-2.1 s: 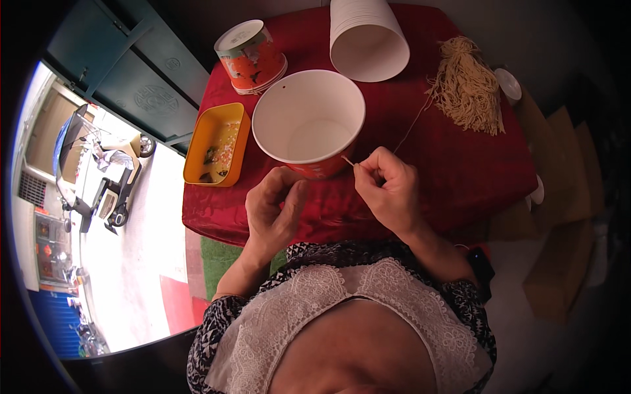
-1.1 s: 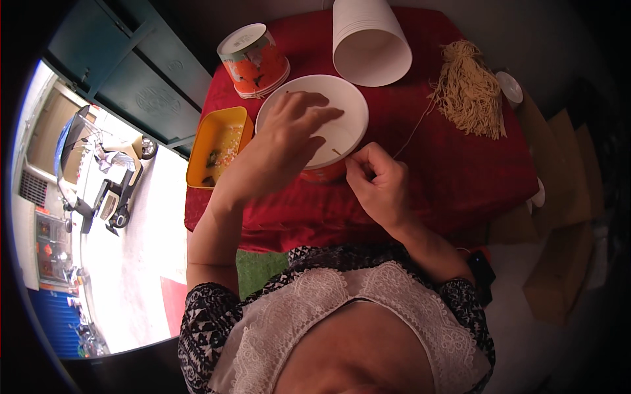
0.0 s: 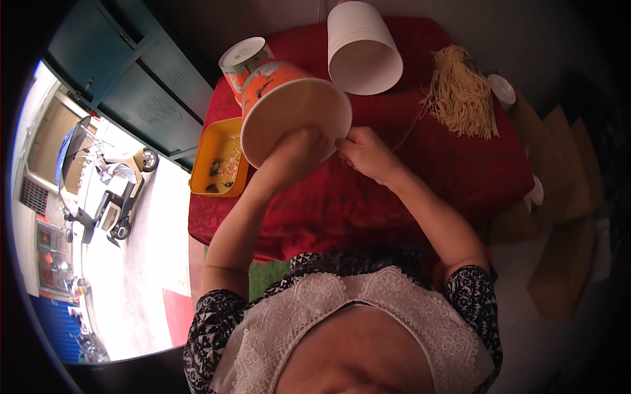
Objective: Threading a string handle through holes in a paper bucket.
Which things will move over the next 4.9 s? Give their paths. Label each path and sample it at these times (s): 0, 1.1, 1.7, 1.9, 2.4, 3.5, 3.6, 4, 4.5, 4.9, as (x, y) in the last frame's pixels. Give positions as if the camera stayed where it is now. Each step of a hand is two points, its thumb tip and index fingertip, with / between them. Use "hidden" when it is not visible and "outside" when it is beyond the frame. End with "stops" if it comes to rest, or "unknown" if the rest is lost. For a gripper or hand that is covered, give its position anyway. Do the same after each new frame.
orange patterned paper bucket: (292, 110) (303, 116) (308, 114) (309, 112) (312, 110) (315, 108) (312, 109) (310, 110) (317, 103) (306, 109)
length of beige string: (406, 136) (407, 136) (406, 135) (411, 129) (394, 115) (391, 116) (392, 116) (393, 114) (392, 116) (393, 130)
left hand: (323, 145)/(315, 147) (334, 131)/(339, 135) (343, 136)/(344, 139) (346, 141)/(347, 141) (347, 138)/(345, 138) (345, 140)/(343, 140) (344, 139)/(341, 140) (342, 143)/(340, 139) (340, 141)/(342, 129) (334, 136)/(330, 129)
right hand: (337, 142)/(341, 157) (350, 140)/(355, 140) (356, 144)/(360, 148) (361, 133)/(361, 138) (354, 135)/(358, 138) (353, 136)/(356, 136) (353, 138)/(355, 139) (351, 133)/(352, 130) (352, 138)/(351, 131) (344, 159)/(354, 162)

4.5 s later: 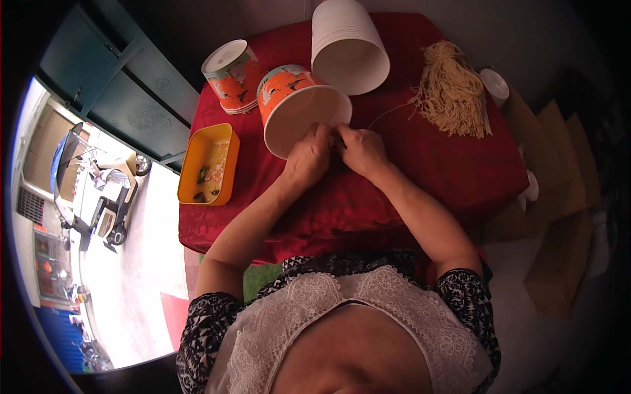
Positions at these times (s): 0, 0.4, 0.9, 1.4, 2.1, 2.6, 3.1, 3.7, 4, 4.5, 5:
orange patterned paper bucket: (301, 106) (290, 114) (293, 109) stops
length of beige string: (380, 117) (380, 132) (383, 128) (382, 128) (380, 130) stops
left hand: (326, 144)/(327, 133) (320, 139)/(316, 133) (322, 142)/(316, 137) (324, 146)/(319, 140) (323, 145)/(321, 140) (317, 139)/(316, 138) (316, 131)/(313, 132) (319, 137)/(320, 143) (318, 135)/(316, 137) (320, 134)/(319, 140) (321, 136)/(319, 142)
right hand: (338, 141)/(338, 134) (330, 164)/(340, 166) (336, 136)/(336, 133) (335, 140)/(329, 132) (335, 142)/(331, 133) (332, 144)/(334, 142) (336, 152)/(338, 155) (336, 150)/(337, 153) (336, 152)/(335, 154) (331, 147)/(331, 146) (330, 153)/(334, 144)

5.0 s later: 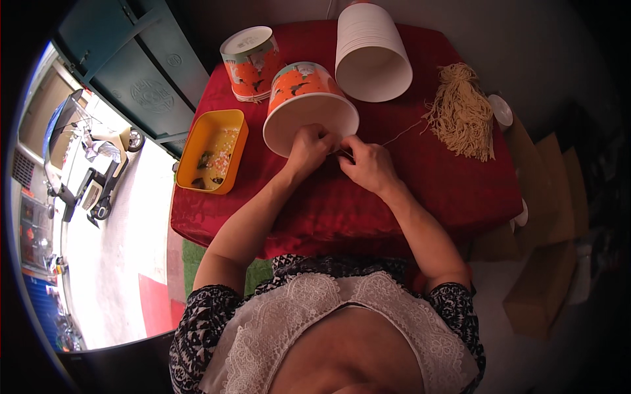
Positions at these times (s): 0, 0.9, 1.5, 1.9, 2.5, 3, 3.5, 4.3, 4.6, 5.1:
left hand: (332, 138)/(329, 143) (333, 152)/(332, 148) (332, 147)/(331, 144) (334, 141)/(334, 144) (336, 143)/(333, 147) (329, 139)/(333, 141) (332, 152)/(330, 147) stops
right hand: (340, 156)/(345, 147) (342, 148)/(346, 150) (365, 139)/(368, 142) (356, 139)/(358, 129) (343, 151)/(345, 147) stops

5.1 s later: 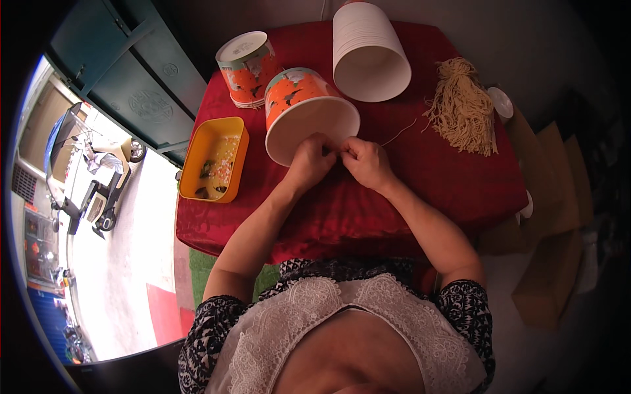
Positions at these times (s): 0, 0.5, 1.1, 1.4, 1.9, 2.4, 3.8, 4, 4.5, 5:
orange patterned paper bucket: (310, 111) (312, 112) (311, 111) (301, 114) (300, 112) (310, 125) (320, 120) (322, 131) (328, 135) (328, 135)
length of beige string: (385, 143) (387, 143) (387, 142) (386, 143) (385, 143) (404, 131) (363, 189) (359, 179) (386, 179) (383, 156)
left hand: (333, 155)/(333, 148) (331, 156)/(332, 151) (332, 157)/(332, 150) (326, 152)/(326, 150) (320, 145)/(321, 146) (339, 177)/(337, 170) (284, 150)/(266, 126) (273, 155)/(249, 123) (284, 156)/(268, 132) (380, 221)/(373, 202)
right hand: (343, 152)/(345, 150) (342, 152)/(342, 151) (340, 151)/(343, 151) (341, 154)/(344, 154) (342, 153)/(346, 155) (359, 128)/(361, 122) (392, 236)/(387, 237) (399, 243)/(393, 247) (442, 215)/(423, 226) (435, 187)/(417, 198)

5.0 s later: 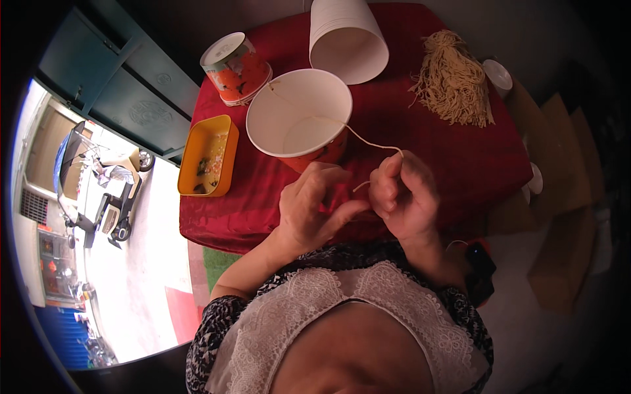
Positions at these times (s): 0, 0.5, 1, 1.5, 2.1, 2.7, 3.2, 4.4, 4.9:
length of beige string: (352, 131) (346, 120) (346, 120) (339, 120) (336, 118) (341, 120) (341, 130) (321, 116) (309, 123)
left hand: (360, 199)/(346, 179) (347, 190)/(346, 187) (332, 185)/(331, 182) (313, 181)/(313, 174) (306, 177)/(306, 179) (321, 133)/(330, 122) (329, 150)/(326, 150) (331, 154)/(332, 149) (335, 147)/(329, 148)
right hand: (413, 159)/(393, 172) (398, 171)/(406, 143) (369, 169)/(369, 169) (355, 161)/(365, 166) (346, 157)/(356, 161) (339, 149)/(348, 149) (354, 152)/(357, 136) (344, 153)/(345, 154) (343, 152)/(333, 146)

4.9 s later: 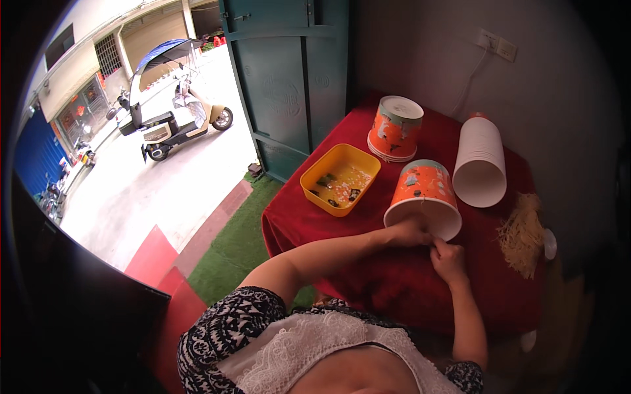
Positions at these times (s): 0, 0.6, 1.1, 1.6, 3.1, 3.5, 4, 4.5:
length of beige string: (424, 211) (432, 217) (433, 210) (425, 210) (409, 211) (412, 233) stops
right hand: (433, 246)/(430, 238) (435, 250)/(435, 243) (434, 244)/(434, 238) (435, 239)/(436, 233) (438, 240)/(434, 230) (443, 235)/(444, 227) (438, 238)/(438, 230) (433, 237)/(434, 234)

